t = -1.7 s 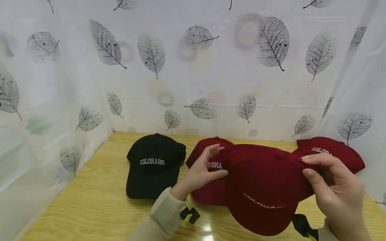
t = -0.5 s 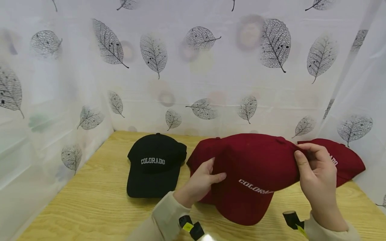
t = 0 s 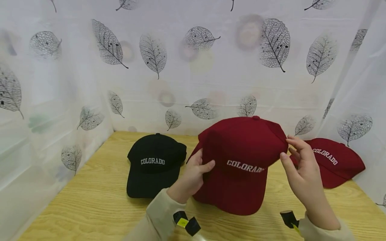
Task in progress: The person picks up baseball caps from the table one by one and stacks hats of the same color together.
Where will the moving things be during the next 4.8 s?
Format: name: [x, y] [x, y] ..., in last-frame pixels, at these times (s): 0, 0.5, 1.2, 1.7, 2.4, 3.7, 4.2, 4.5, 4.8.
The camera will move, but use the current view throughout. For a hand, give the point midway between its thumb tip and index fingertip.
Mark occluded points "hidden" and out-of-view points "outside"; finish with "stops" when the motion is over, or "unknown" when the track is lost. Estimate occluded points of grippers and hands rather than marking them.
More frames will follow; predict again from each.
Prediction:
red Colorado baseball cap: [241, 163] [222, 148] [220, 143] [218, 148] [216, 164] [216, 172] stops
left hand: [215, 153] [199, 145] [196, 144] [198, 153] [197, 173] stops
right hand: [284, 147] [243, 177] [244, 163] [235, 166] [229, 187] [235, 182] [235, 183] [235, 185] [235, 186]

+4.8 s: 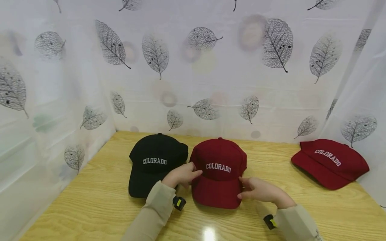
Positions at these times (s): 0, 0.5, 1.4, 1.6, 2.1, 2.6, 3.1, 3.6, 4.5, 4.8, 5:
red Colorado baseball cap: [330, 163] [330, 163] [330, 163] [330, 163] [330, 163] [330, 162] [330, 162] [314, 158] [265, 151] [265, 141] [267, 133]
right hand: [237, 187] [238, 186] [262, 168] [265, 167] [279, 169] [299, 174] [309, 171] [303, 170] [284, 151] [287, 146] [294, 145]

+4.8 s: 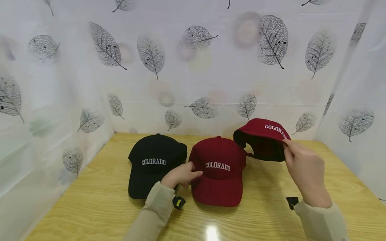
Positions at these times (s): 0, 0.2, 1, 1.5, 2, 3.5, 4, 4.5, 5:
red Colorado baseball cap: [262, 139] [263, 130] [229, 139] [220, 151] [218, 163] [218, 168] [229, 169] [244, 167] [244, 167]
left hand: [198, 175] [198, 175] [199, 174] [198, 173] [193, 171] [198, 176] [210, 178] [224, 178] [187, 163]
right hand: [285, 143] [291, 141] [262, 154] [233, 169] [224, 188] [238, 181] [249, 182] [261, 183] [259, 182]

